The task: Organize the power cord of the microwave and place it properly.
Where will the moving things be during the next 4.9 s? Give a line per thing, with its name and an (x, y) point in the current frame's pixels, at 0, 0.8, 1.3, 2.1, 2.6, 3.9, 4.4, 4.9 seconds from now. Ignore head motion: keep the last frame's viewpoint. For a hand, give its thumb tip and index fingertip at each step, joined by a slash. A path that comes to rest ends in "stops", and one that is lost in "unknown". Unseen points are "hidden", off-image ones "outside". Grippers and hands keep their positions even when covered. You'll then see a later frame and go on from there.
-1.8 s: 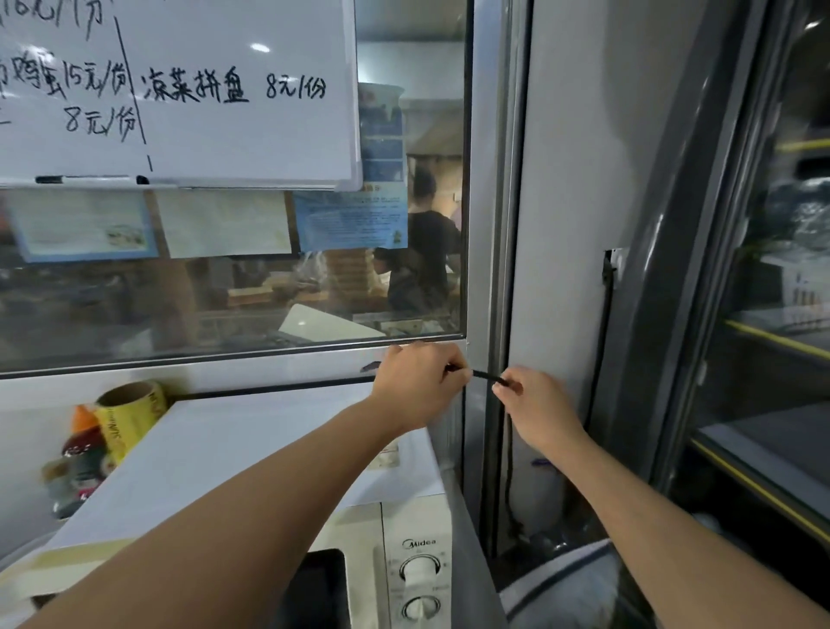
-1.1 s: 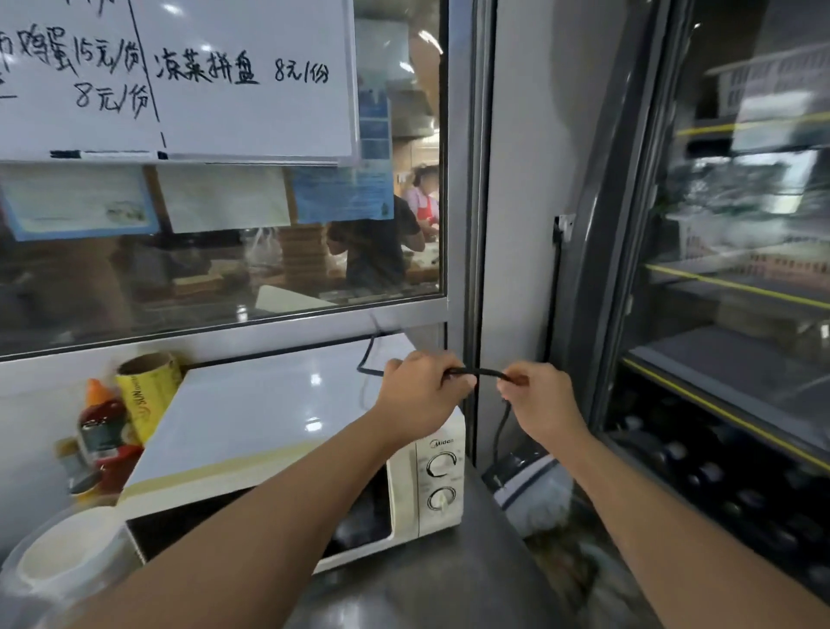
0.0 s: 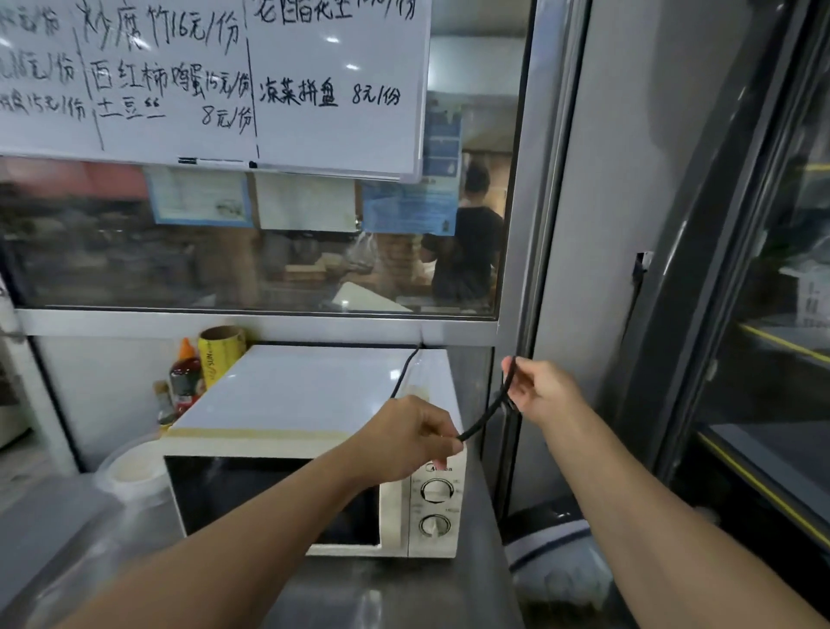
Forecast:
black microwave power cord: (472, 431) (437, 476) (414, 498) (416, 499) (417, 506) (455, 497) (477, 455) (527, 414)
left hand: (462, 440)/(461, 454) (374, 457)/(391, 466) (370, 471)/(383, 475) (357, 474)/(387, 479) (367, 438)/(381, 428) (417, 384)/(417, 383) (446, 371)/(441, 377) (484, 356)/(478, 362)
right hand: (509, 364)/(505, 359) (492, 371)/(483, 344) (457, 387)/(442, 369) (407, 389)/(402, 382) (447, 402)/(426, 384) (440, 386)/(439, 375) (446, 364)/(437, 363) (481, 348)/(465, 343)

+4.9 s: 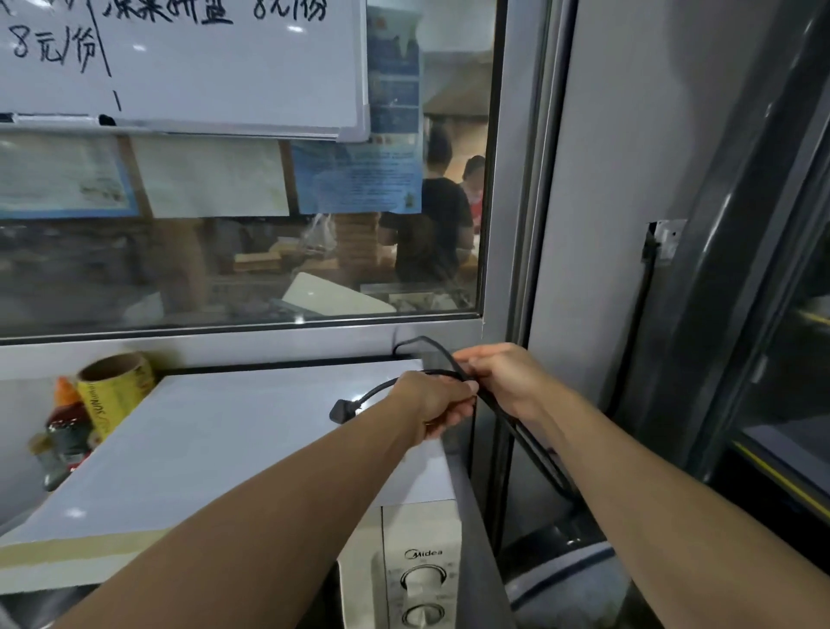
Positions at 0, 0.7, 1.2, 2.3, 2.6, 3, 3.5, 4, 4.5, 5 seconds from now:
black microwave power cord: (545, 467) (536, 461) (523, 453) (516, 420) (505, 428) (495, 429) (477, 431) (484, 414) (454, 408) (462, 388)
left hand: (477, 386)/(471, 398) (470, 380)/(459, 390) (414, 381)/(401, 367) (422, 351)/(431, 346) (422, 341)/(425, 338) (424, 334)/(426, 333) (410, 334)/(414, 336) (388, 323)/(393, 325) (381, 340)/(384, 339) (387, 351)/(386, 352)
right hand: (471, 369)/(448, 363) (457, 366)/(447, 354) (462, 363)/(454, 347) (518, 416)/(488, 392) (482, 401)/(474, 371) (458, 369)/(462, 372) (457, 369)/(469, 373) (474, 373)/(480, 382) (455, 389)/(452, 401) (452, 391)/(453, 393)

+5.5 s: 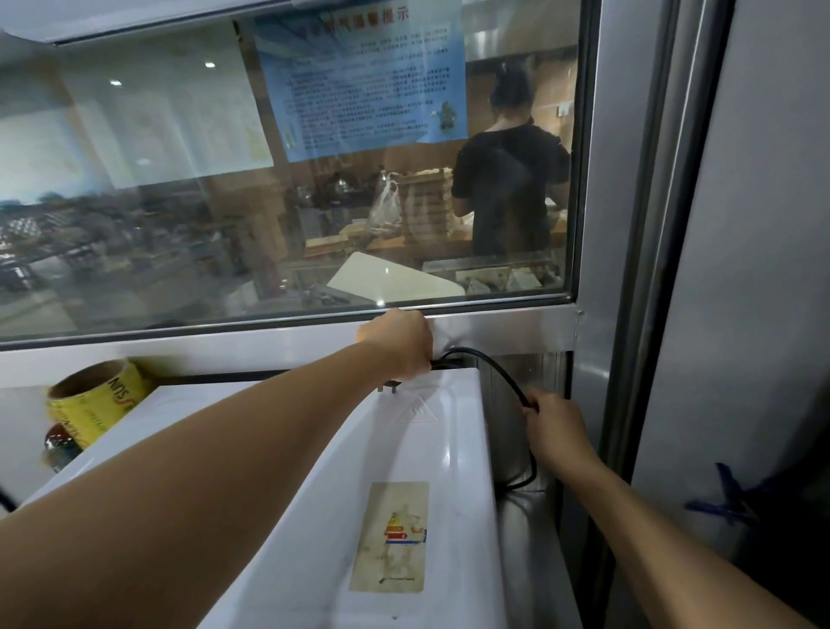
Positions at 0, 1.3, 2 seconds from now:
right hand: (530, 407)/(519, 410) (537, 418)/(528, 394) (533, 422)/(538, 387)

